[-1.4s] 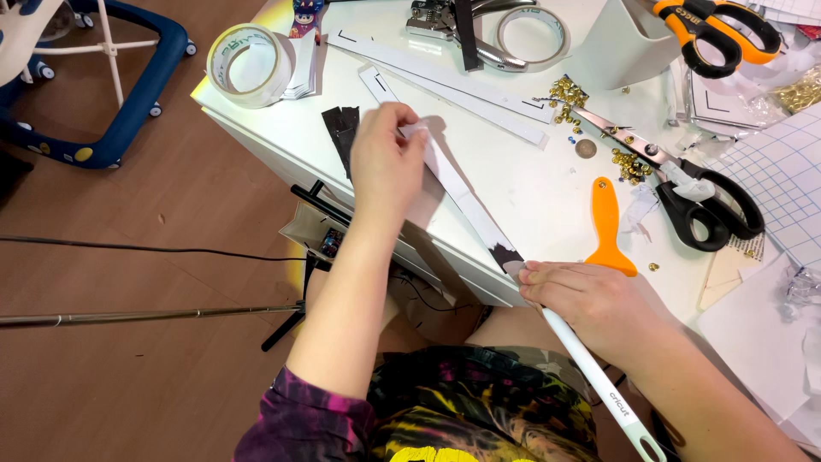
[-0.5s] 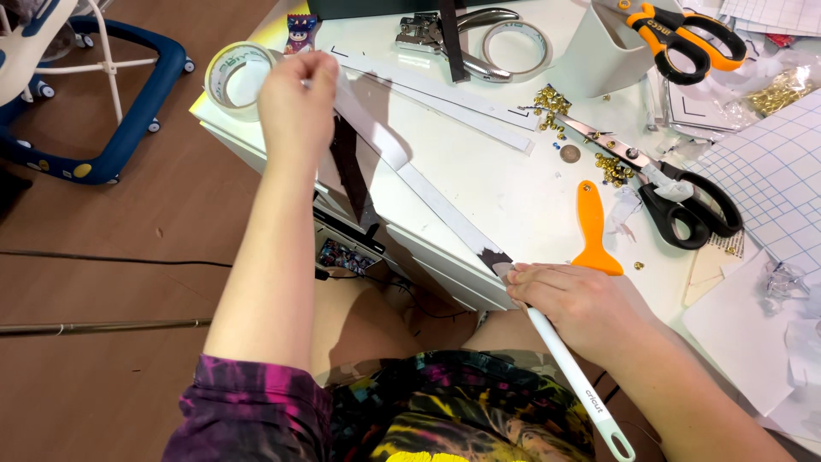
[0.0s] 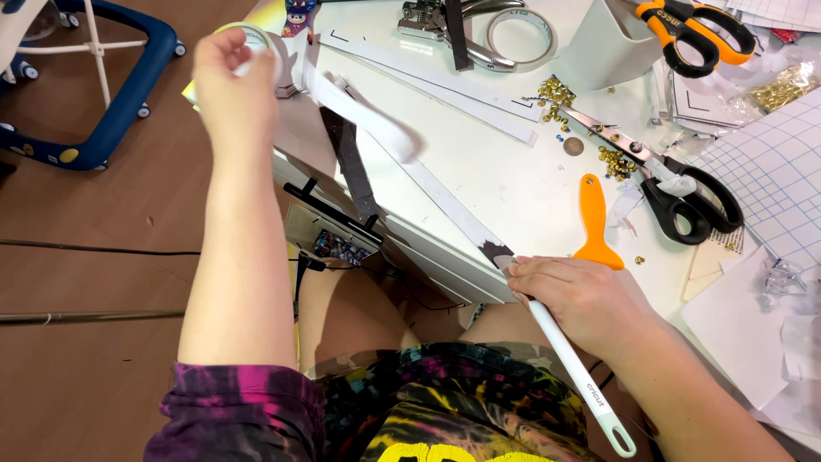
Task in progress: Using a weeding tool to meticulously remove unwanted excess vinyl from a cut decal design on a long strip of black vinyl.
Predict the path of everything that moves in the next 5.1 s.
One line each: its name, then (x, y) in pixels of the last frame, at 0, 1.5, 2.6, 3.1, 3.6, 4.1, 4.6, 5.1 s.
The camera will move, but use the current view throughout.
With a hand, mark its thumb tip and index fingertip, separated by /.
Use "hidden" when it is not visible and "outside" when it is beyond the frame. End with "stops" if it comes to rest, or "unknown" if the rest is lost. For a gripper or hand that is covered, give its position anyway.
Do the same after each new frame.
white Cricut spatula tool: (564, 353) (593, 243) (589, 306) (602, 286) (567, 299) (593, 288) (573, 312) (576, 311)
left hand: (266, 54)/(247, 36) (500, 259)/(473, 223) (498, 264)/(473, 217) (500, 265)/(473, 215) (495, 263)/(472, 218) (491, 270)/(458, 213) (491, 268)/(461, 206) (489, 267)/(461, 206)
right hand: (524, 290)/(512, 283) (518, 238)/(511, 234) (533, 272)/(513, 270) (526, 269)/(519, 263) (508, 276)/(499, 263) (514, 267)/(509, 260) (515, 272)/(490, 268) (516, 273)/(487, 272)

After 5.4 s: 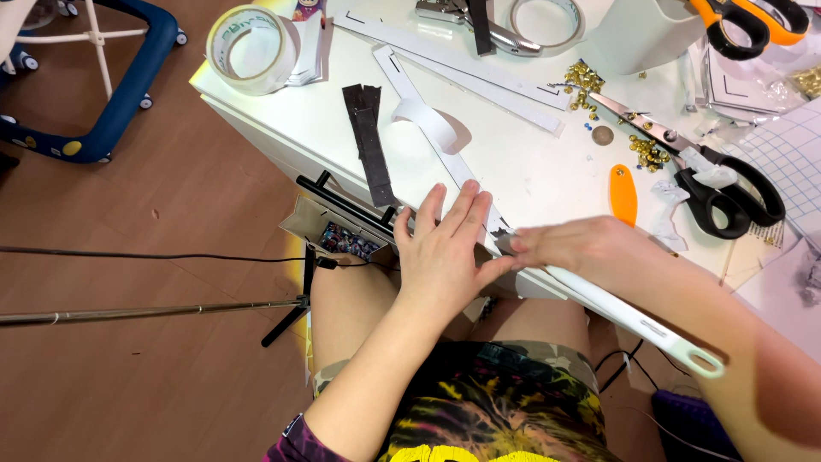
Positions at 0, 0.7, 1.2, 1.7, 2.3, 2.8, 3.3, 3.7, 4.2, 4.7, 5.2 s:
white Cricut spatula tool: (609, 305) (602, 293) (618, 314) (612, 325) (642, 227) (598, 317) (564, 303) (583, 314) (604, 301) (570, 284) (626, 239)
right hand: (550, 265)/(514, 264) (543, 256)/(524, 264) (555, 284)/(533, 262) (558, 273)/(532, 265) (534, 226)/(526, 219) (559, 260)/(522, 246) (535, 250)/(518, 238) (535, 266)/(523, 265) (543, 262)/(522, 251) (525, 237)/(500, 224) (533, 235)/(525, 230)

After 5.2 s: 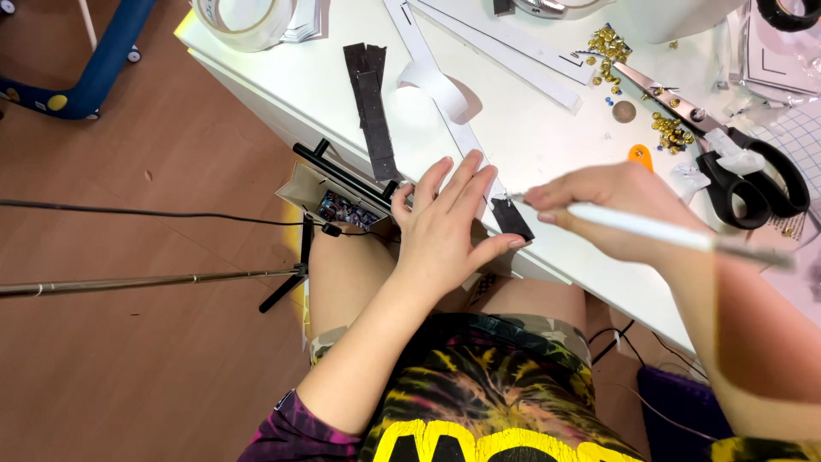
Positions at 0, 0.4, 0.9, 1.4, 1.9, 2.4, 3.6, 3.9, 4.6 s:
white Cricut spatula tool: (641, 227) (599, 295) (605, 295) (603, 294) (602, 249) (591, 286) (600, 278) (593, 268) (609, 299)
left hand: (521, 241)/(489, 173) (509, 227)/(491, 172) (510, 226)/(491, 171) (509, 227)/(490, 171) (506, 229)/(487, 167) (507, 230)/(490, 167) (507, 233)/(489, 167) (508, 234)/(487, 167) (495, 194)/(491, 184)
right hand: (543, 218)/(534, 212) (550, 239)/(525, 226) (556, 242)/(529, 230) (555, 243)/(526, 231) (531, 216)/(520, 215) (537, 235)/(520, 236) (530, 236)/(510, 240) (520, 230)/(508, 231) (534, 247)/(528, 238)

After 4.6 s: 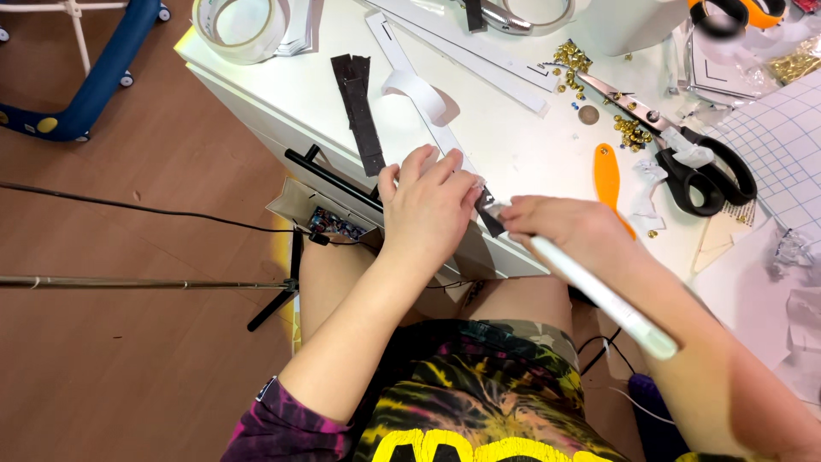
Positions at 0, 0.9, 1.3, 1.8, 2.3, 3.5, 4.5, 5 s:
white Cricut spatula tool: (584, 282) (570, 302) (628, 244) (587, 273) (587, 252) (547, 275) (567, 254) (558, 269)
left hand: (476, 190)/(471, 183) (407, 87)/(407, 69) (495, 240)/(493, 214) (503, 248)/(499, 225) (500, 234)/(498, 226) (498, 229)/(495, 233) stops
right hand: (513, 237)/(507, 229) (519, 246)/(507, 239) (535, 221)/(531, 210) (539, 226)/(514, 224) (529, 223)/(505, 212) (506, 214)/(494, 209) (511, 215)/(492, 206) (511, 220)/(491, 213)

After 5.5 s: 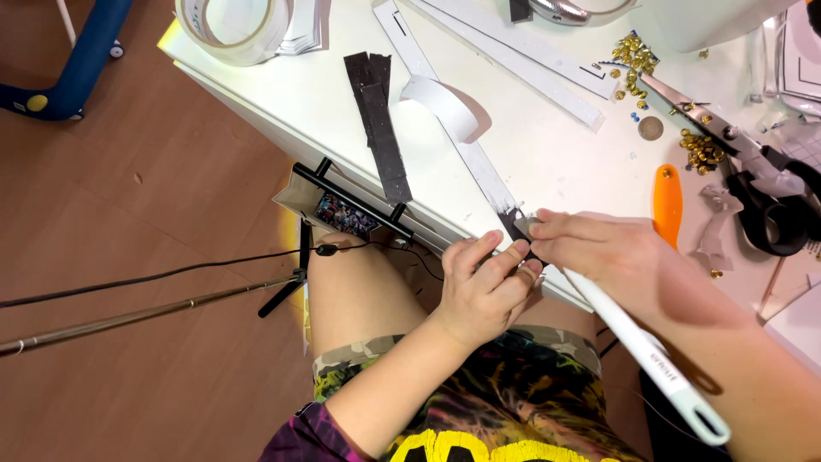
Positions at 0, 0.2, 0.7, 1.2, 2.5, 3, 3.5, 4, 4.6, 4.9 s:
white Cricut spatula tool: (618, 323) (595, 330) (615, 316) (640, 266) (720, 220) (715, 244) (730, 309) (623, 310) (611, 299) (612, 279)
left hand: (538, 268)/(530, 273) (537, 268)/(530, 274) (538, 268)/(534, 271) (539, 264)/(535, 270) (536, 222)/(544, 215) (562, 224)/(565, 215) (523, 203)/(544, 208) (535, 201)/(554, 194) (563, 223)/(588, 211) (572, 222)/(600, 205)
right hand: (570, 254)/(535, 253) (554, 255)/(532, 247) (561, 259)/(530, 250) (541, 232)/(526, 224) (582, 241)/(576, 225) (607, 215)/(612, 201) (628, 240)/(603, 203) (557, 247)/(580, 247) (573, 231)/(593, 253) (592, 209)/(614, 231)

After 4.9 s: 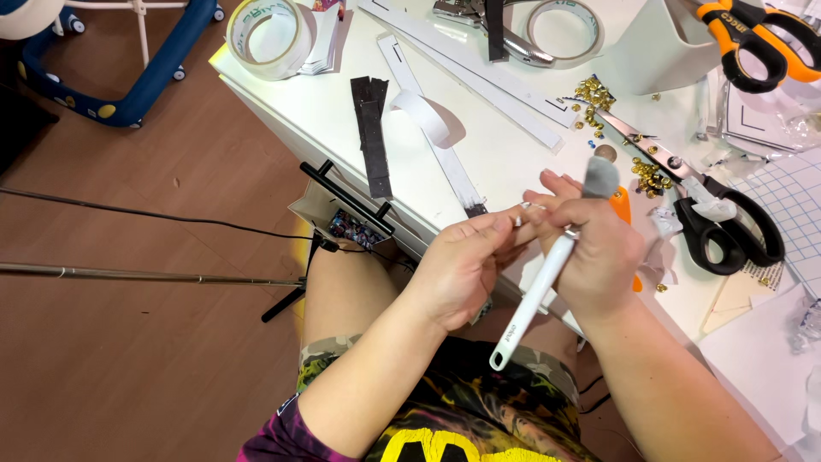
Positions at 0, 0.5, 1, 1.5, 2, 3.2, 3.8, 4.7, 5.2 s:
white Cricut spatula tool: (549, 269) (518, 274) (552, 299) (540, 293) (518, 314) (611, 259) (599, 273) (557, 306) (564, 238)
long black vinyl strip with peeling white backing: (441, 150) (441, 150) (441, 150) (441, 150) (441, 150) (434, 151) (443, 163) (445, 157) (452, 164)
left hand: (513, 214)/(541, 204) (501, 200)/(511, 217) (442, 188)/(463, 230) (450, 188)/(455, 176) (716, 238)/(631, 249) (462, 211)/(456, 173) (497, 260)/(459, 172) (510, 269)/(448, 159) (507, 265)/(450, 159)
right hand: (535, 208)/(551, 227) (511, 213)/(524, 247) (515, 232)/(537, 244) (508, 228)/(525, 238) (481, 237)/(495, 235) (509, 211)/(511, 190) (505, 233)/(503, 216) (504, 250)/(487, 231) (490, 224)/(478, 211)

